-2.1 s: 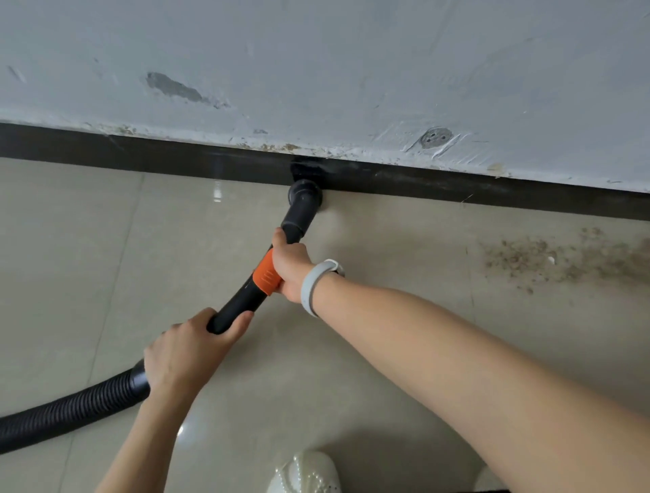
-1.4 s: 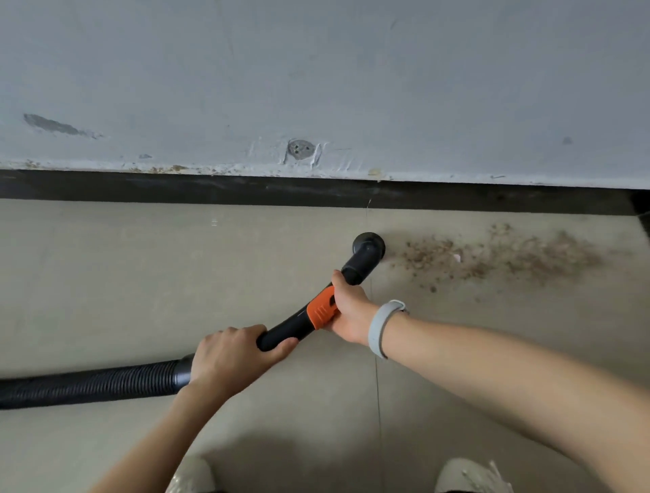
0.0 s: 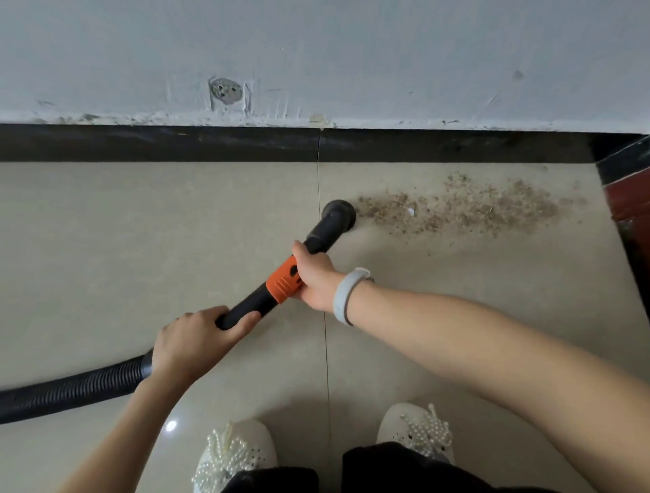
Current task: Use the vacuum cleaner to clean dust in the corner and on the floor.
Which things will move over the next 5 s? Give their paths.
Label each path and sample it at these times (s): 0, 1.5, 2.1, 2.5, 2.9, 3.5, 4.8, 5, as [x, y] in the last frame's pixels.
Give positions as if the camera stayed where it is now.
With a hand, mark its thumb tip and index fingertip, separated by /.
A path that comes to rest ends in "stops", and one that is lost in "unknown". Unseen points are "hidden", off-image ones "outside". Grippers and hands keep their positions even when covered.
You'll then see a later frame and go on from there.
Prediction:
black vacuum hose wand with orange collar and brush nozzle: [283, 282] [323, 285] [358, 267] [358, 242] [324, 251] [336, 226] [558, 205] [582, 205]
left hand: [253, 307]/[221, 331] [297, 316]/[264, 326] [331, 292]/[296, 302] [334, 270]/[298, 280] [298, 277]/[267, 285] [317, 246]/[286, 264] [555, 218]/[505, 225] [581, 218]/[531, 227]
right hand: [292, 243]/[294, 258] [330, 242]/[329, 261] [367, 235]/[365, 250] [361, 210]/[362, 224] [327, 220]/[330, 236] [343, 196]/[341, 213] [558, 184]/[544, 194] [580, 184]/[568, 195]

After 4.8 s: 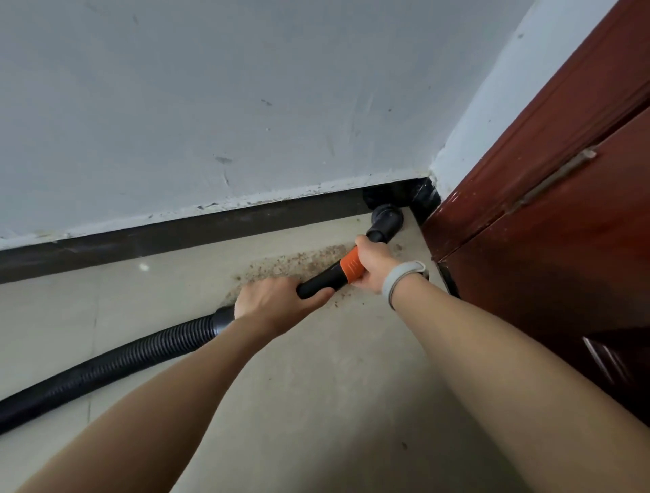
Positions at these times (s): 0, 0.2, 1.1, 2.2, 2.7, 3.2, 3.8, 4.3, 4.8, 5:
black vacuum hose wand with orange collar and brush nozzle: [351, 265] [376, 261] [362, 288] [167, 363] [96, 397] [148, 375] [191, 332] [277, 293] [272, 297] [212, 321]
left hand: [329, 288]/[294, 301] [356, 283]/[321, 298] [337, 312]/[301, 324] [118, 411]/[80, 450] [43, 450]/outside [93, 422]/[79, 456] [149, 371]/[128, 402] [243, 326]/[218, 339] [239, 335]/[212, 336] [181, 364]/[148, 381]
right hand: [354, 241]/[355, 249] [377, 236]/[379, 246] [364, 262]/[367, 271] [176, 318]/[191, 332] [101, 351]/[115, 368] [161, 331]/[177, 342] [205, 294]/[212, 312] [284, 266]/[291, 277] [282, 259]/[289, 278] [219, 274]/[237, 295]

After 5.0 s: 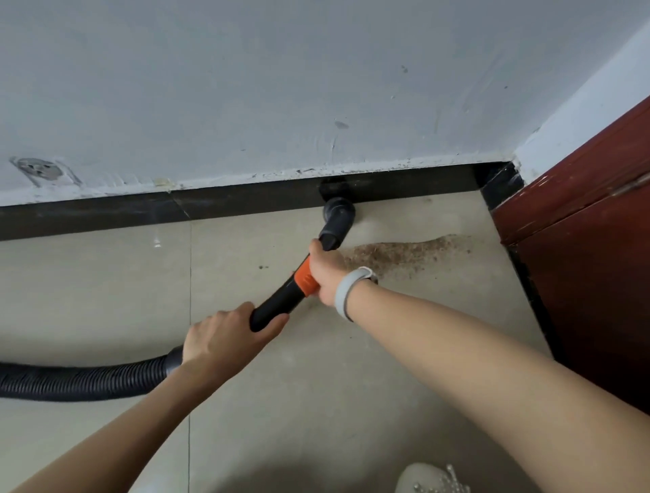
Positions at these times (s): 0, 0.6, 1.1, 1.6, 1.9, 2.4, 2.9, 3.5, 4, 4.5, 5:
black vacuum hose wand with orange collar and brush nozzle: [306, 278] [200, 335] [230, 399] [221, 322] [221, 325] [260, 398] [279, 363] [254, 332] [233, 301] [218, 318] [271, 307]
left hand: [287, 311]/[254, 324] [165, 380]/[136, 409] [189, 440]/[165, 453] [191, 358]/[160, 378] [194, 360]/[166, 385] [216, 435]/[192, 425] [244, 387]/[214, 398] [219, 363]/[186, 376] [201, 332]/[167, 359] [184, 353]/[150, 384] [242, 338]/[207, 359]
right hand: [312, 236]/[318, 259] [202, 287]/[216, 301] [250, 349]/[259, 366] [232, 281]/[234, 294] [230, 285]/[232, 305] [284, 361]/[278, 382] [302, 319]/[302, 339] [283, 289]/[285, 302] [252, 257]/[262, 272] [229, 269]/[244, 282] [288, 266]/[291, 277]

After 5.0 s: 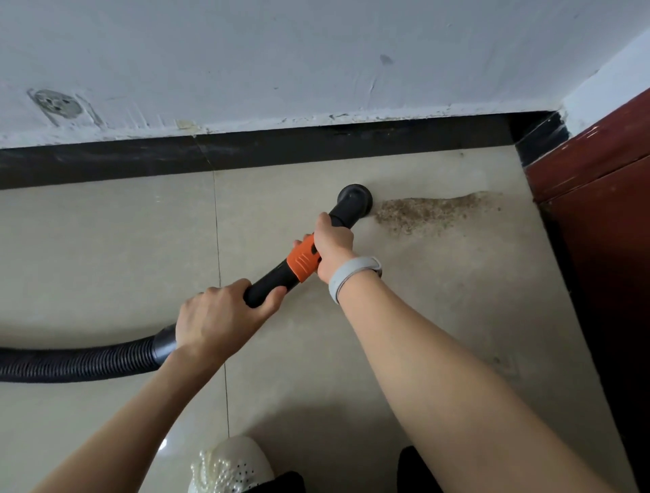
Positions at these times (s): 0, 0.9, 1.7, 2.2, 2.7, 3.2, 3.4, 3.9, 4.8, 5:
black vacuum hose wand with orange collar and brush nozzle: [303, 259] [353, 263] [378, 277] [383, 235] [398, 259] [415, 228] [433, 229] [435, 244] [461, 273] [453, 311]
left hand: [278, 287]/[243, 307] [323, 281]/[284, 283] [350, 292]/[313, 290] [358, 251]/[321, 252] [373, 268]/[335, 267] [400, 234]/[361, 239] [417, 232]/[379, 235] [420, 247]/[385, 250] [436, 275]/[401, 267] [425, 312]/[391, 295]
right hand: [318, 219]/[319, 232] [374, 227]/[366, 237] [404, 243]/[393, 254] [403, 203]/[392, 216] [424, 226]/[411, 238] [438, 198]/[423, 214] [456, 203]/[445, 215] [463, 215]/[451, 233] [490, 249]/[475, 263] [481, 288]/[463, 305]

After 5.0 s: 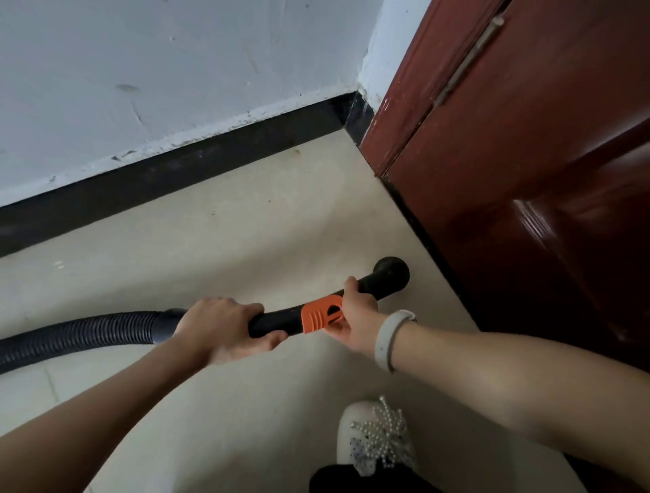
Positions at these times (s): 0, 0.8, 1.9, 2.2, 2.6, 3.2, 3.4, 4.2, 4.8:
black vacuum hose wand with orange collar and brush nozzle: [321, 313] [298, 334] [245, 263] [162, 290] [162, 329] [70, 380] [165, 333] outside outside
left hand: [286, 329]/[251, 323] [253, 341]/[216, 324] [211, 303]/[179, 315] [132, 341]/[102, 372] [128, 384]/[94, 412] [41, 449]/outside [137, 395]/[107, 436] outside outside
right hand: [344, 279]/[337, 299] [329, 312]/[318, 326] [250, 215]/[252, 238] [155, 235]/[174, 257] [164, 269]/[195, 289] [60, 320]/[89, 348] [153, 286]/[173, 301] outside outside

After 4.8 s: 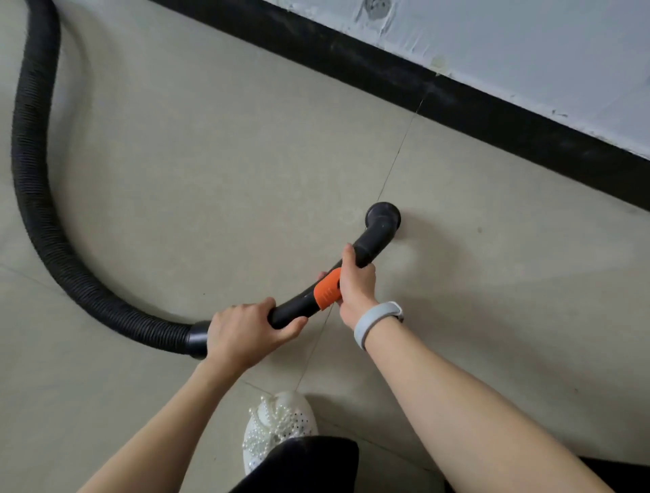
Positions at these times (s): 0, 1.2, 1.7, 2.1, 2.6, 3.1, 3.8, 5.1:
black vacuum hose wand with orange collar and brush nozzle: [327, 290] [268, 237] [206, 249] [279, 222] [161, 218] [24, 216] [100, 295] outside
left hand: [303, 321]/[266, 322] [224, 239]/[191, 220] [210, 329]/[154, 316] [211, 329]/[160, 316] [183, 341]/[130, 324] [136, 347]/[103, 333] [97, 300]/[98, 275] outside
right hand: [342, 246]/[343, 263] [306, 244]/[311, 224] [241, 273]/[249, 258] [302, 257]/[309, 243] [191, 251]/[208, 235] [64, 264]/[85, 247] [133, 327]/[141, 301] outside

